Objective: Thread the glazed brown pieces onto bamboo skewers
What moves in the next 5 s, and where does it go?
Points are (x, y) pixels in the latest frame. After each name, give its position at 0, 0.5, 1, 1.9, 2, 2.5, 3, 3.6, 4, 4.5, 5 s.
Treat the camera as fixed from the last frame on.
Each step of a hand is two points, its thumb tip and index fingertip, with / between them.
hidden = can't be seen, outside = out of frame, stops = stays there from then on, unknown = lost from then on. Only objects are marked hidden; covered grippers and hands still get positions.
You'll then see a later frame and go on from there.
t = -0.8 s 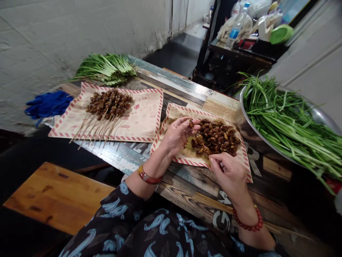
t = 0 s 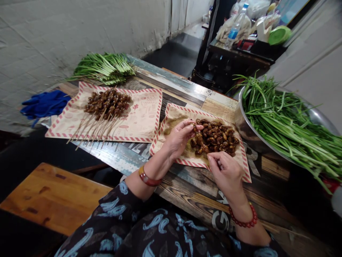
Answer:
bamboo skewer with glazed brown pieces: (201, 143) (202, 143) (204, 145) (201, 144) (201, 144) (207, 142) (202, 137) stops
left hand: (196, 126)/(197, 123) (198, 126)/(201, 125) (207, 137)/(205, 136) (197, 126)/(197, 127) (197, 125)/(198, 126) (209, 139)/(207, 135) (207, 136)/(206, 129) (205, 134)/(202, 136) (207, 139)/(208, 141) (196, 123)/(197, 126) (202, 130)/(201, 131)

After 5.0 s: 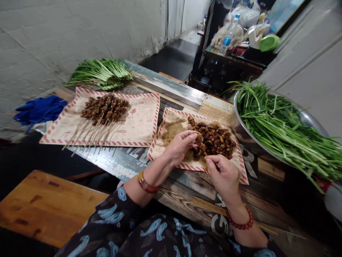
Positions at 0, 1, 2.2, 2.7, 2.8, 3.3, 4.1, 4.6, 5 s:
bamboo skewer with glazed brown pieces: (199, 141) (196, 146) (128, 122) (95, 121) (92, 123) hidden hidden hidden hidden
bamboo skewer: hidden hidden hidden hidden hidden hidden (212, 184) (214, 166) (202, 163)
left hand: (199, 134)/(198, 135) (188, 126)/(189, 125) unknown
right hand: (209, 159)/(206, 163) (205, 162)/(202, 165) (132, 133)/(140, 131) (102, 126)/(103, 127) (101, 132)/(100, 130) (196, 146)/(197, 143) (214, 194)/(209, 193) (218, 172)/(213, 171) (203, 167)/(202, 171)

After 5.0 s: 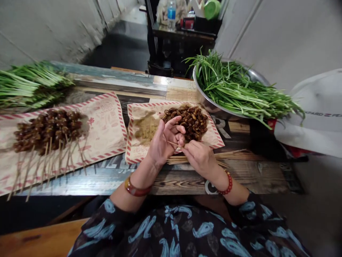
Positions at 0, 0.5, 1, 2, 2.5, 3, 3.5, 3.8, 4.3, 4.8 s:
bamboo skewer: (181, 146) (192, 153) (190, 144) (177, 145) (183, 153) (190, 135) (192, 130) (187, 132) (185, 134) (181, 135)
left hand: (164, 117)/(183, 118) (136, 115)/(169, 112) (112, 114)/(145, 103) (136, 115)/(166, 112) (159, 116)/(161, 114) (175, 135)/(174, 135) (173, 133)/(175, 132) (168, 127)/(167, 122) (170, 126)/(173, 118) (166, 122)/(165, 124)
right hand: (183, 149)/(185, 153) (192, 159)/(193, 153) (215, 155)/(217, 155) (183, 147)/(181, 150) (190, 152)/(190, 156) (196, 138)/(195, 142) (199, 134)/(196, 136) (197, 139)/(192, 139) (193, 140)/(187, 136) (193, 143)/(185, 138)

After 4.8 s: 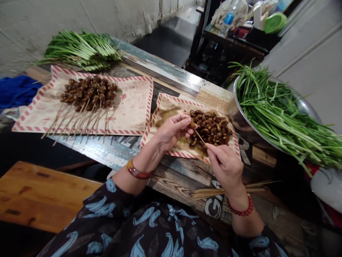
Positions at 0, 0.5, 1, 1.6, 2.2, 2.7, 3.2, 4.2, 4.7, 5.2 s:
bamboo skewer: (202, 140) (204, 140) (204, 140) (205, 141) (205, 139) (204, 140) (203, 139) (204, 141) (213, 134) (211, 135)
glazed brown piece: (192, 125) (195, 126) (197, 128) (200, 132) (203, 132) (202, 132) (202, 133) (202, 135) (214, 139) (213, 139)
left hand: (194, 121)/(190, 122) (195, 122)/(190, 122) (198, 125)/(193, 123) (201, 128)/(197, 125) (204, 130)/(201, 126) (204, 132)/(200, 127) (205, 133)/(201, 128) (203, 129)/(203, 128) (194, 127)/(195, 124) (195, 138)/(195, 134)
right hand: (211, 152)/(205, 144) (211, 151)/(205, 144) (212, 151)/(205, 144) (211, 150)/(204, 147) (211, 150)/(204, 147) (210, 150)/(203, 149) (209, 148)/(202, 148) (209, 148)/(204, 151) (218, 147)/(214, 145) (218, 147)/(212, 146)

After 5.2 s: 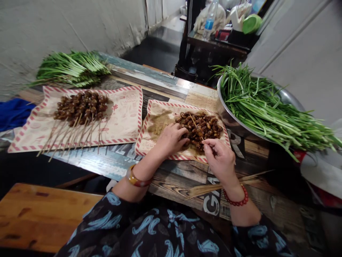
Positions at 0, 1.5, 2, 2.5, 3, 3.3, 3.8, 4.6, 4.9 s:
bamboo skewer: (200, 134) (191, 136) (188, 138) (189, 138) (189, 139) (190, 138) (190, 138) stops
glazed brown piece: (201, 138) (193, 138) (191, 140) (191, 141) (191, 141) (191, 141) (191, 140) (194, 137) (187, 131)
glazed brown piece: hidden (178, 122) (176, 122) (177, 123) (179, 124) (180, 126) (183, 128) (191, 132) (184, 126)
left hand: (188, 139)/(188, 136) (177, 122)/(179, 117) (175, 120)/(174, 120) (177, 121)/(175, 120) (178, 123)/(176, 121) (180, 125)/(178, 123) (183, 126)/(179, 123) (192, 134)/(190, 134) (188, 130)/(188, 128)
right hand: (207, 145)/(202, 145) (202, 149)/(195, 147) (200, 151)/(193, 148) (200, 150)/(193, 148) stops

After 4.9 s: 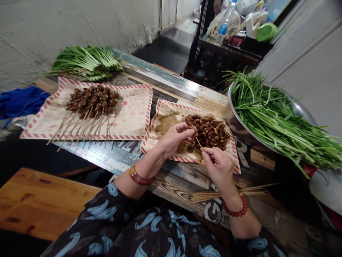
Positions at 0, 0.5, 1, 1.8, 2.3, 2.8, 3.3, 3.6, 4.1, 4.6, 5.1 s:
bamboo skewer: (199, 143) (201, 144) (197, 142) (207, 138) (205, 137) (200, 138) (195, 140) stops
glazed brown piece: (196, 133) (200, 141) (198, 144) (208, 142) (207, 142) (203, 144) (199, 146) stops
glazed brown piece: (193, 128) (191, 126) (188, 124) hidden hidden (197, 133) (192, 136) stops
left hand: (197, 133)/(196, 131) (201, 138)/(202, 134) (189, 123)/(191, 122) (197, 143)/(192, 140) (191, 139)/(193, 137) (184, 121)/(183, 116) (179, 117)/(180, 113) (179, 117)/(180, 113) (181, 120)/(182, 115) (188, 125)/(189, 119) (187, 122)/(188, 121)
right hand: (205, 152)/(200, 152) (206, 152)/(201, 153) (205, 153)/(200, 156) (214, 149)/(209, 149) (212, 149)/(207, 150) (210, 152)/(204, 152) (206, 155)/(201, 155) (206, 155)/(201, 155) (206, 155)/(201, 155) stops

